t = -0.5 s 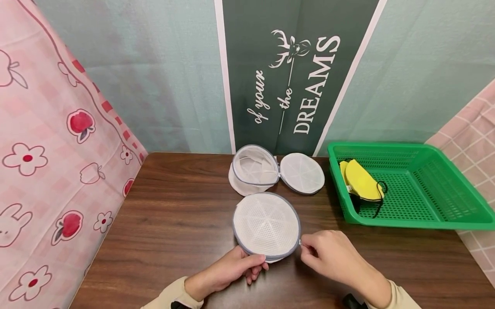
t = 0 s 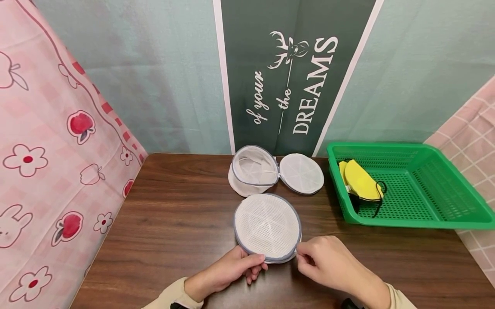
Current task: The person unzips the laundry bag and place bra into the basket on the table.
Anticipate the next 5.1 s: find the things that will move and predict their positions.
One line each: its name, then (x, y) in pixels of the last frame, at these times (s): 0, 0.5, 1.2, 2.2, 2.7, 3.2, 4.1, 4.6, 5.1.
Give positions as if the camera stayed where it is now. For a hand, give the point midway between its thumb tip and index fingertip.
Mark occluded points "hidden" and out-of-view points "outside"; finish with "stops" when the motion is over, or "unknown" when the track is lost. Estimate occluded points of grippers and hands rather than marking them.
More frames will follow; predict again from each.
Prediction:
right hand: (312, 264) (309, 265) (300, 269) (294, 271) (299, 269) (306, 263) (318, 247) (323, 239) (325, 236)

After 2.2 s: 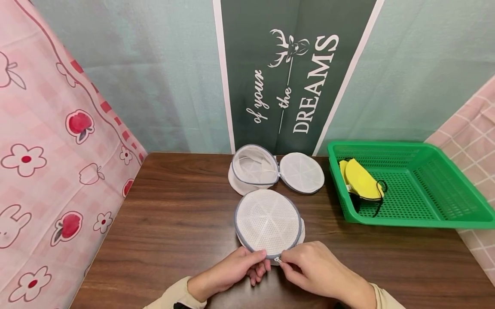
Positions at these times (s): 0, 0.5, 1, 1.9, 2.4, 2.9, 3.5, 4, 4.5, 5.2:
right hand: (295, 271) (299, 269) (306, 263) (319, 247) (324, 238) (326, 235) (325, 239) (321, 245) (313, 259) (299, 271)

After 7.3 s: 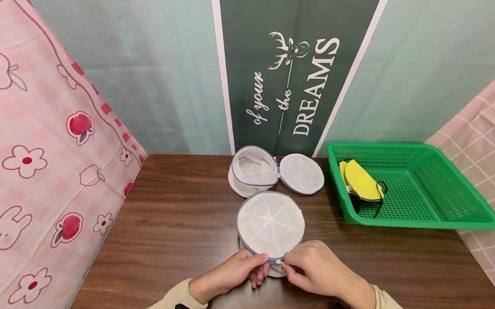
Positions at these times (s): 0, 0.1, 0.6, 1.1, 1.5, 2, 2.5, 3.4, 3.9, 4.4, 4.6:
left hand: (272, 271) (272, 271) (271, 272) (267, 273) (265, 273) (264, 272) (263, 274) (263, 271) (268, 270) (262, 266) (257, 259)
right hand: (297, 274) (297, 273) (302, 271) (311, 267) (316, 262) (323, 253) (329, 246) (325, 240) stops

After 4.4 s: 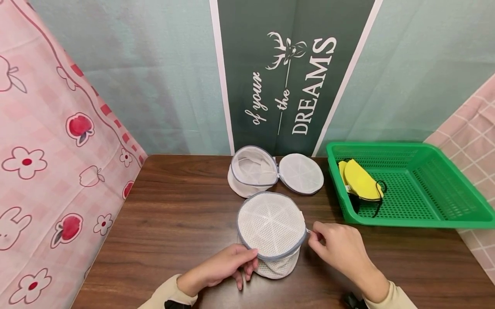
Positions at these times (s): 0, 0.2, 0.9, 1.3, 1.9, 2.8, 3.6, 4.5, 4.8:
left hand: (261, 266) (256, 259) (241, 234) (241, 231) (246, 234) (249, 239) stops
right hand: (326, 241) (327, 239) (312, 236) (289, 236) (263, 245) (259, 248) (255, 248) (260, 248) (260, 248)

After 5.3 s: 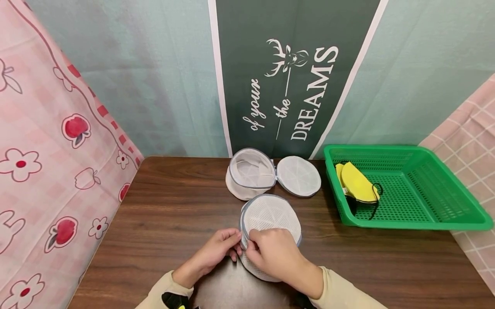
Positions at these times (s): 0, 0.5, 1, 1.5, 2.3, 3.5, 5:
white mesh laundry bag with gray zipper: (269, 235) (265, 237) (261, 238) (257, 238) (250, 238) (245, 239) (245, 239)
left hand: (247, 244) (244, 240) (239, 238) (234, 237) (227, 236) (221, 236) (221, 235)
right hand: (261, 250) (269, 246) (286, 239) (302, 232) (340, 226) (349, 249) (339, 252)

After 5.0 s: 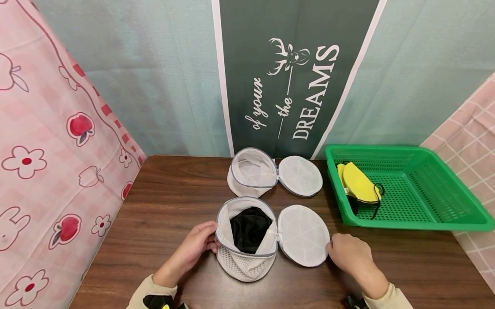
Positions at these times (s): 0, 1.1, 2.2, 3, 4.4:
right hand: (341, 251) (300, 225) (262, 220) (264, 226) (259, 219)

